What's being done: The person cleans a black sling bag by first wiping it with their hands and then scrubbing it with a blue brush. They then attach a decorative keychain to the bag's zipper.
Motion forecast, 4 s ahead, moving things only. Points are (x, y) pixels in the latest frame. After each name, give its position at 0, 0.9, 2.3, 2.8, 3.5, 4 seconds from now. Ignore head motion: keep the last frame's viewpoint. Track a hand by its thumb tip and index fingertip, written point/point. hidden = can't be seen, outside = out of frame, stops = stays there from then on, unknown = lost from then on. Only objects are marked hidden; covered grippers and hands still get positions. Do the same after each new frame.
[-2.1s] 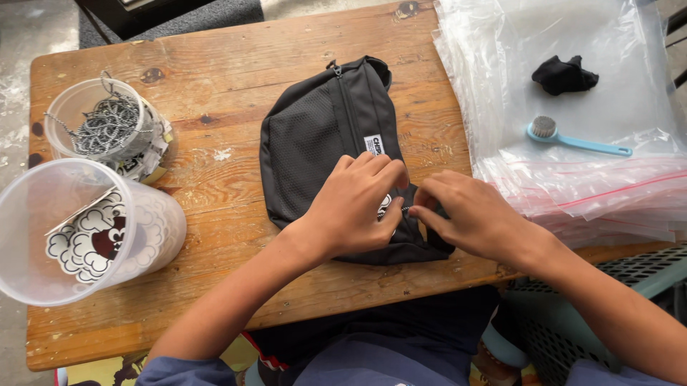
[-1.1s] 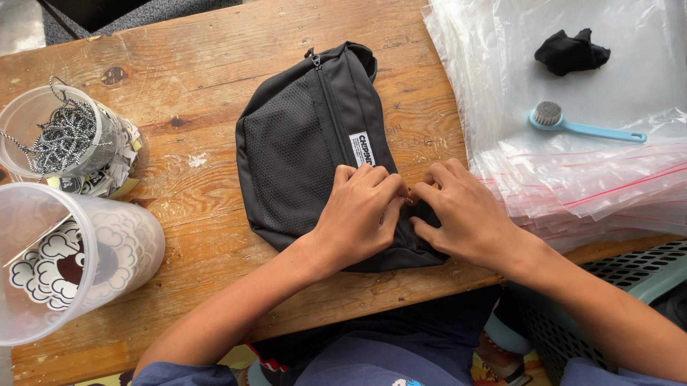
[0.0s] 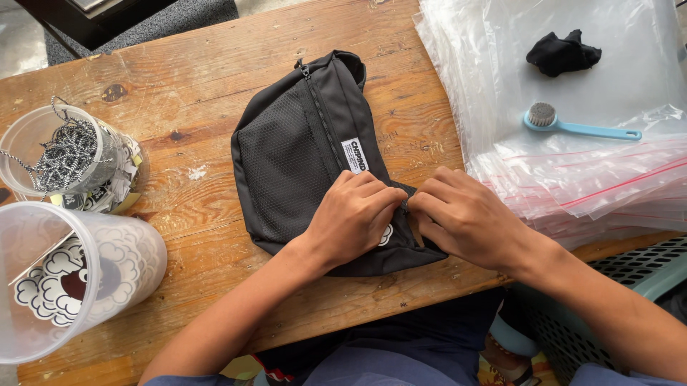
cartoon keychain with ball chain: (383, 228) (382, 219) (378, 219) (380, 218) (382, 217) (374, 213)
left hand: (393, 199)/(404, 200) (393, 207)/(400, 207) (396, 195)/(401, 186) (369, 224)/(367, 206) (389, 234)/(373, 203) (373, 233)/(369, 202)
right hand: (421, 208)/(421, 215) (415, 203)/(413, 206) (410, 213)/(416, 218) (408, 210)/(417, 222) (413, 200)/(417, 215) (412, 197)/(413, 210)

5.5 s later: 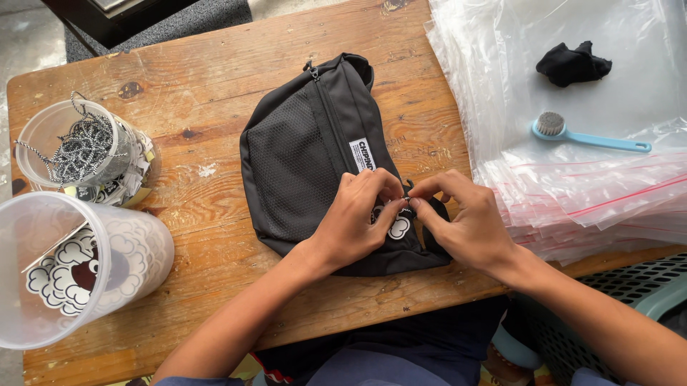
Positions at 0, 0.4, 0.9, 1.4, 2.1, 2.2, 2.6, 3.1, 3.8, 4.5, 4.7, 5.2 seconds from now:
left hand: (401, 202)/(400, 198) (403, 205)/(405, 203) (398, 204)/(400, 192) (398, 204)/(397, 195) (396, 212)/(397, 201) (396, 211)/(396, 200) (392, 208)/(395, 204) (398, 216)/(402, 202) (395, 210)/(405, 212) (392, 208)/(392, 211) (390, 205)/(390, 208) (385, 206)/(388, 207)
right hand: (414, 200)/(410, 196) (412, 198)/(412, 197) (408, 200)/(404, 198) (406, 203)/(401, 201) (409, 202)/(403, 215) (407, 203)/(402, 214) (405, 204)/(403, 205) (408, 207)/(411, 210) (404, 210)/(405, 210) stops

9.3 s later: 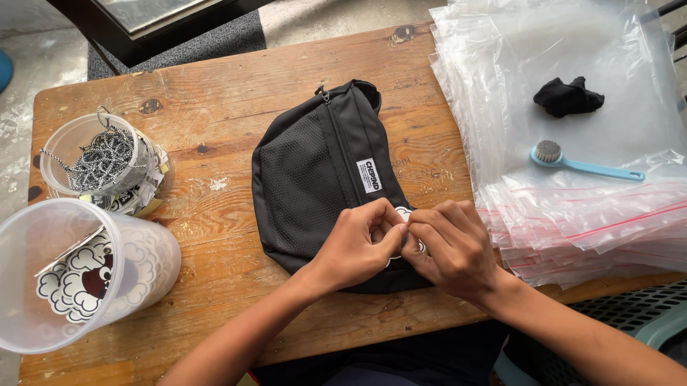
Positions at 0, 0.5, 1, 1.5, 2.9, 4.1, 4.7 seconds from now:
right hand: (413, 224)/(414, 235) (417, 224)/(419, 230) (414, 224)/(412, 229) (415, 219)/(411, 223) (417, 222)/(415, 234) (415, 217)/(413, 217) (415, 215)/(413, 217)

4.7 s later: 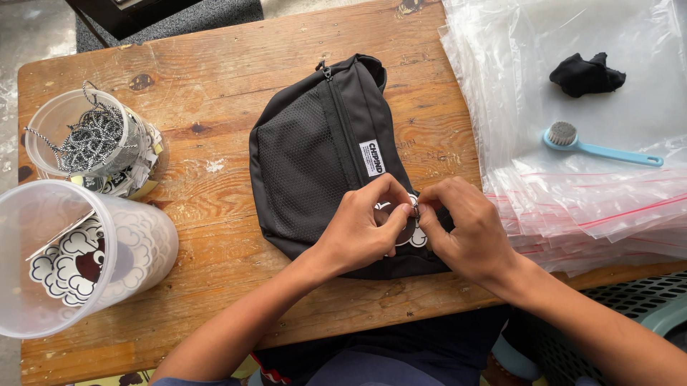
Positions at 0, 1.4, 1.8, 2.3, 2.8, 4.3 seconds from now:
cartoon keychain with ball chain: (401, 224) (402, 226) (404, 225) (408, 224) (396, 225) (297, 220)
left hand: (405, 209)/(410, 205) (407, 210)/(412, 210) (408, 210)/(412, 211) (405, 215)/(408, 216) (391, 220)/(395, 204) (292, 271)/(276, 273)
right hand: (420, 201)/(419, 203) (416, 208)/(416, 206) (422, 203)/(421, 208) (422, 210)/(422, 215) (406, 239)/(410, 194) (376, 90)/(407, 83)

